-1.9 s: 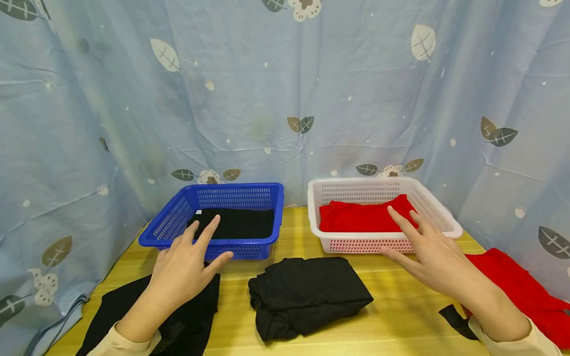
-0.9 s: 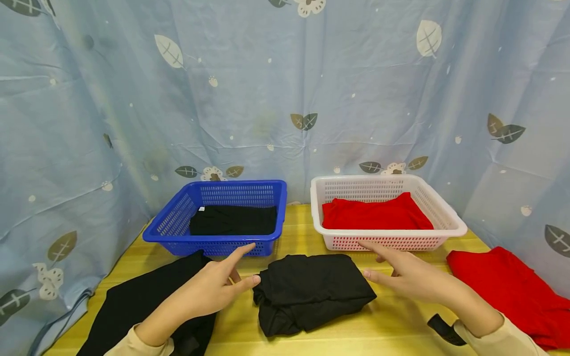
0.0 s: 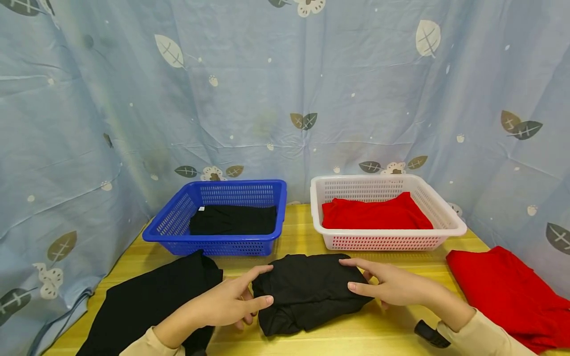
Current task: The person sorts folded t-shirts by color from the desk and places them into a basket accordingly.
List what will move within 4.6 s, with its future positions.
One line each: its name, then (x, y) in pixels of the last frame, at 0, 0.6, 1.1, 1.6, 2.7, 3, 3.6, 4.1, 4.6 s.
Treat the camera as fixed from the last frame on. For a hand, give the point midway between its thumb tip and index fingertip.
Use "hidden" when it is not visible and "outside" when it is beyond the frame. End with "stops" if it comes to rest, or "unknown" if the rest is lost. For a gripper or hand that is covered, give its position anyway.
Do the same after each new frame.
folded black t-shirt: (312, 292) (310, 292) (308, 293) (308, 293) (308, 294) (307, 294) (307, 292) (306, 290) (301, 280)
left hand: (270, 284) (279, 289) (284, 292) (286, 293) (288, 293) (287, 290) (282, 288) (280, 286) (272, 275)
right hand: (343, 277) (334, 281) (331, 286) (329, 286) (328, 288) (328, 288) (327, 288) (328, 287) (328, 279)

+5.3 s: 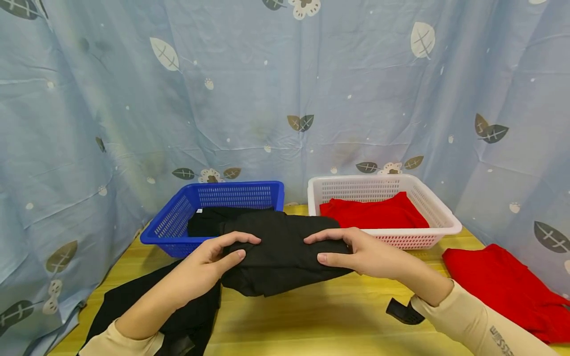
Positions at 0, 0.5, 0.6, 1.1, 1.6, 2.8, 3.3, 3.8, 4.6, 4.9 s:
folded black t-shirt: (281, 251) (254, 216) (247, 210) (235, 204) (230, 205) (225, 211) (224, 220) stops
left hand: (251, 247) (226, 211) (221, 205) (210, 198) (204, 197) (204, 209) (198, 220) (200, 228) (199, 224) (201, 223)
right hand: (310, 252) (279, 217) (272, 212) (254, 203) (244, 202) (236, 215) (244, 225) (247, 232) stops

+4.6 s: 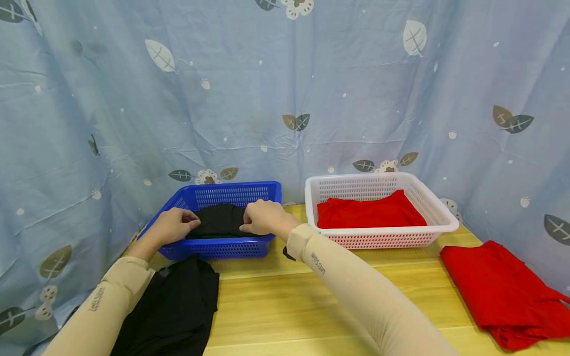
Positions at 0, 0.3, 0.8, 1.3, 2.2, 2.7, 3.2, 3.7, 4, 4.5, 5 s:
folded black t-shirt with yellow tag: (161, 311) (161, 311) (161, 311) (161, 311) (161, 311) (161, 311) (161, 311) (159, 310) (168, 309) (180, 311) (195, 311)
left hand: (196, 223) (197, 222) (192, 224) (167, 253) (118, 294) unknown
right hand: (241, 230) (240, 231) (230, 233) (217, 248) (204, 279) (200, 290) (190, 287) (181, 296) (188, 301) (198, 301) (213, 301)

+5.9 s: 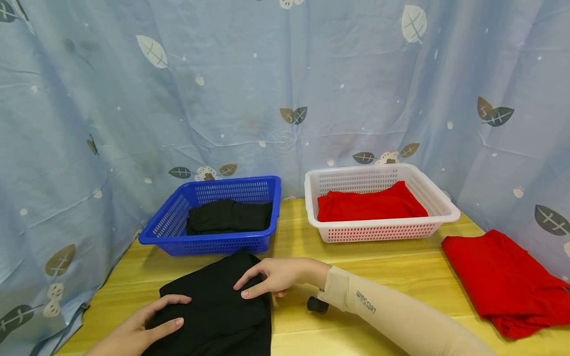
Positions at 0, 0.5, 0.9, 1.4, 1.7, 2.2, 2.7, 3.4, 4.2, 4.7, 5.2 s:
folded black t-shirt with yellow tag: (216, 307) (214, 307) (208, 303) (198, 295) (200, 268) (205, 238) (207, 213) (215, 194) (222, 205) (226, 207) (227, 208)
left hand: (183, 310) (183, 305) (173, 300) (158, 276) (162, 247) (173, 217) (173, 198) (187, 182) (199, 205) (199, 212) (200, 219)
right hand: (237, 295) (244, 302) (243, 299) (240, 276) (241, 248) (244, 216) (243, 195) (242, 180) (245, 203) (251, 209) (255, 212)

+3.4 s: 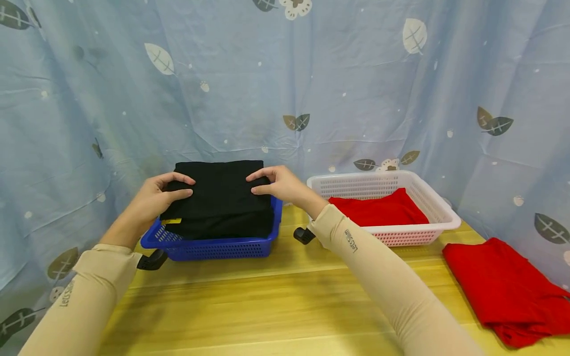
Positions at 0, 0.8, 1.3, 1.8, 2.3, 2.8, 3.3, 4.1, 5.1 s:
folded black t-shirt with yellow tag: (220, 199) (226, 210) stops
left hand: (191, 186) (201, 210) (201, 217) (202, 224) (204, 224) (221, 220) (258, 220) (339, 260) (400, 313)
right hand: (245, 185) (248, 208) (254, 214) (257, 218) (252, 220) (261, 216) (294, 216) (400, 239) unknown

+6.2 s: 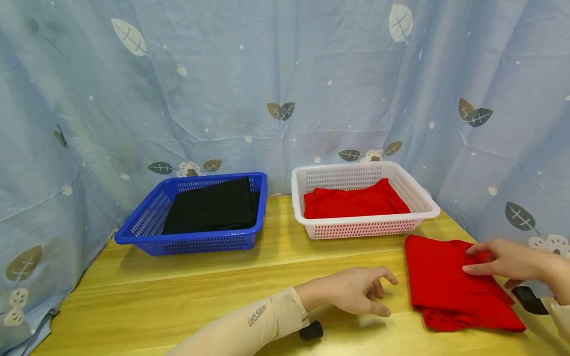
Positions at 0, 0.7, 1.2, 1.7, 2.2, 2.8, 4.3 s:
folded red t-shirt: (458, 283) (408, 291) (369, 297) (334, 302) (323, 301) (323, 300) (325, 296)
left hand: (392, 302) (367, 297) (323, 280) (295, 272) (275, 265) (282, 271) (296, 290)
right hand: (463, 264) (432, 280) (399, 303) (366, 326) (357, 314) (353, 275) (338, 277)

